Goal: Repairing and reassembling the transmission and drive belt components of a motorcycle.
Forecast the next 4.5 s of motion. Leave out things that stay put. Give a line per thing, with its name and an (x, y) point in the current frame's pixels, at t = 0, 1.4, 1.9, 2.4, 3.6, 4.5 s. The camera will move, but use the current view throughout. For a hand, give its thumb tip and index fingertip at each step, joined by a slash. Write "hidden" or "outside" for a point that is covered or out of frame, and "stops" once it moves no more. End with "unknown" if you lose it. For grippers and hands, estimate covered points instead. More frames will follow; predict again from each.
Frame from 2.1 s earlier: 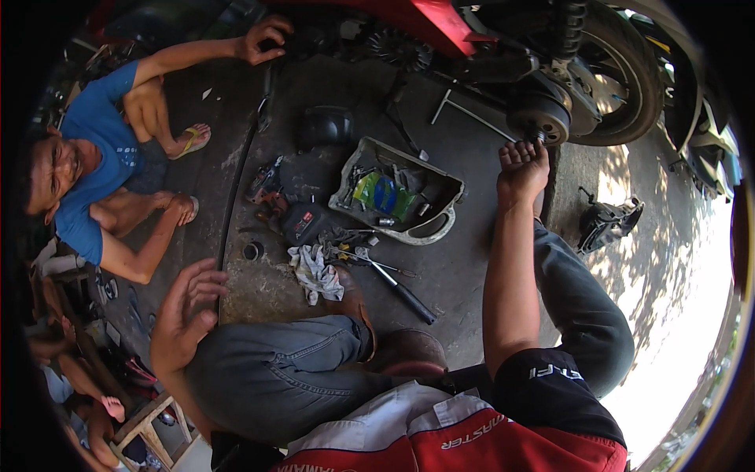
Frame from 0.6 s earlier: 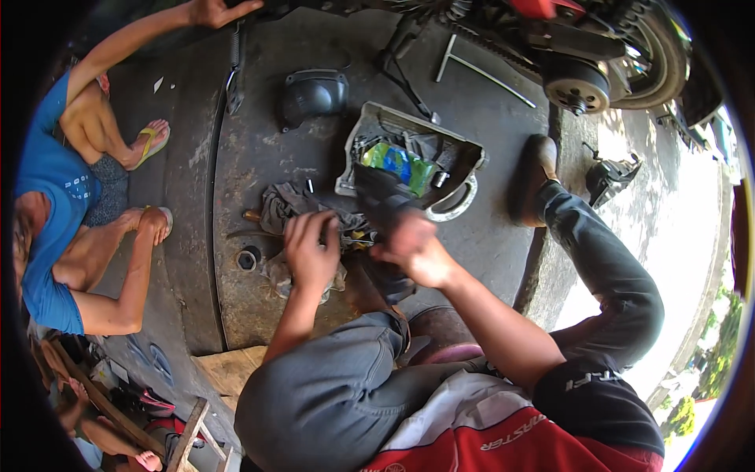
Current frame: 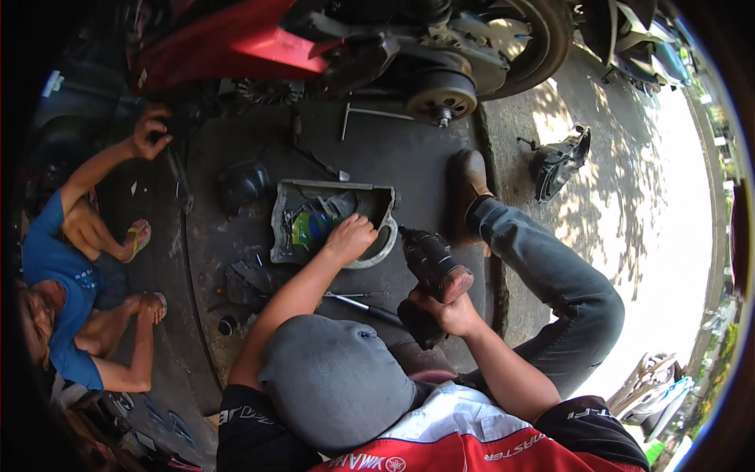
cordless impact wrench: (433, 271) (519, 242) (534, 247) (580, 300) (459, 183) (465, 179)
chrome socket: hidden hidden (409, 207) (451, 237) (439, 124) (440, 127)
left hand: (368, 238)/(367, 239) (365, 220)/(366, 216) (396, 214)/(399, 207) (418, 238)/(423, 218) (429, 129)/(422, 128) (411, 81)/(442, 108)
right hand: (414, 299)/(421, 291) (476, 291)/(469, 251) (475, 291)/(469, 262) (486, 325)/(486, 286) (461, 205)/(454, 172) (467, 207)/(460, 190)

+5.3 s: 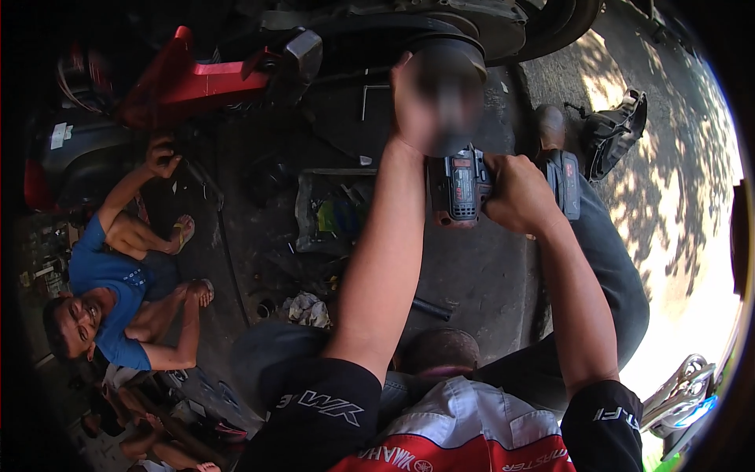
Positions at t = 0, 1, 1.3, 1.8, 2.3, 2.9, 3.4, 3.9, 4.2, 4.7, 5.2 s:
cordless impact wrench: (460, 185) (461, 188) (461, 186) (462, 181) (465, 188) (464, 189) (464, 167) (387, 267) (286, 320) (292, 337) (292, 337)
chrome socket: (449, 104) (450, 107) (450, 102) (451, 99) (452, 103) (453, 104) (448, 92) (374, 217) (259, 279) hidden hidden
left hand: (403, 55)/(462, 71) (391, 59)/(463, 72) (394, 57)/(459, 68) (400, 56)/(462, 67) (398, 53)/(462, 65) (395, 62)/(462, 68) (401, 48)/(468, 68) (405, 239)/(371, 211) (287, 303)/(264, 281) (298, 362)/(281, 350) (286, 350)/(271, 349)
right hand: (493, 199)/(486, 176) (492, 201)/(483, 179) (495, 199)/(487, 178) (491, 193)/(486, 173) (498, 196)/(493, 177) (496, 199)/(489, 178) (494, 186)/(490, 153) (407, 289)/(408, 246) (318, 339)/(301, 299) (431, 286)/(437, 267) (335, 284)/(327, 273)

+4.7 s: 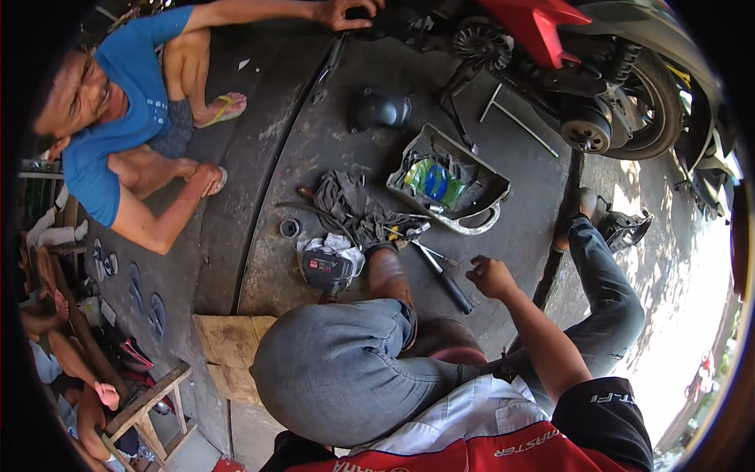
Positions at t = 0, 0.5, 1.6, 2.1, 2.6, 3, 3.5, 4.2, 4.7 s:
dirty grey rag: (354, 208) (349, 205) (357, 206) (353, 211) (367, 222) (374, 222) (374, 222) (366, 223) (352, 248)
left hand: (299, 304)/(280, 284) (297, 283)/(276, 276) (295, 249)/(286, 243) (329, 196)/(318, 187) (360, 227)/(353, 227) (390, 262)/(386, 245) (289, 318)/(288, 317) (364, 232)/(358, 217) (359, 274)/(360, 257)
right hand: (470, 278)/(476, 265) (381, 239)/(376, 226) (396, 260)/(402, 251) (452, 281)/(455, 277) (457, 271)/(460, 268) (452, 257)/(455, 255) (468, 257)/(470, 253) (419, 251)/(414, 239) (387, 240)/(390, 241)

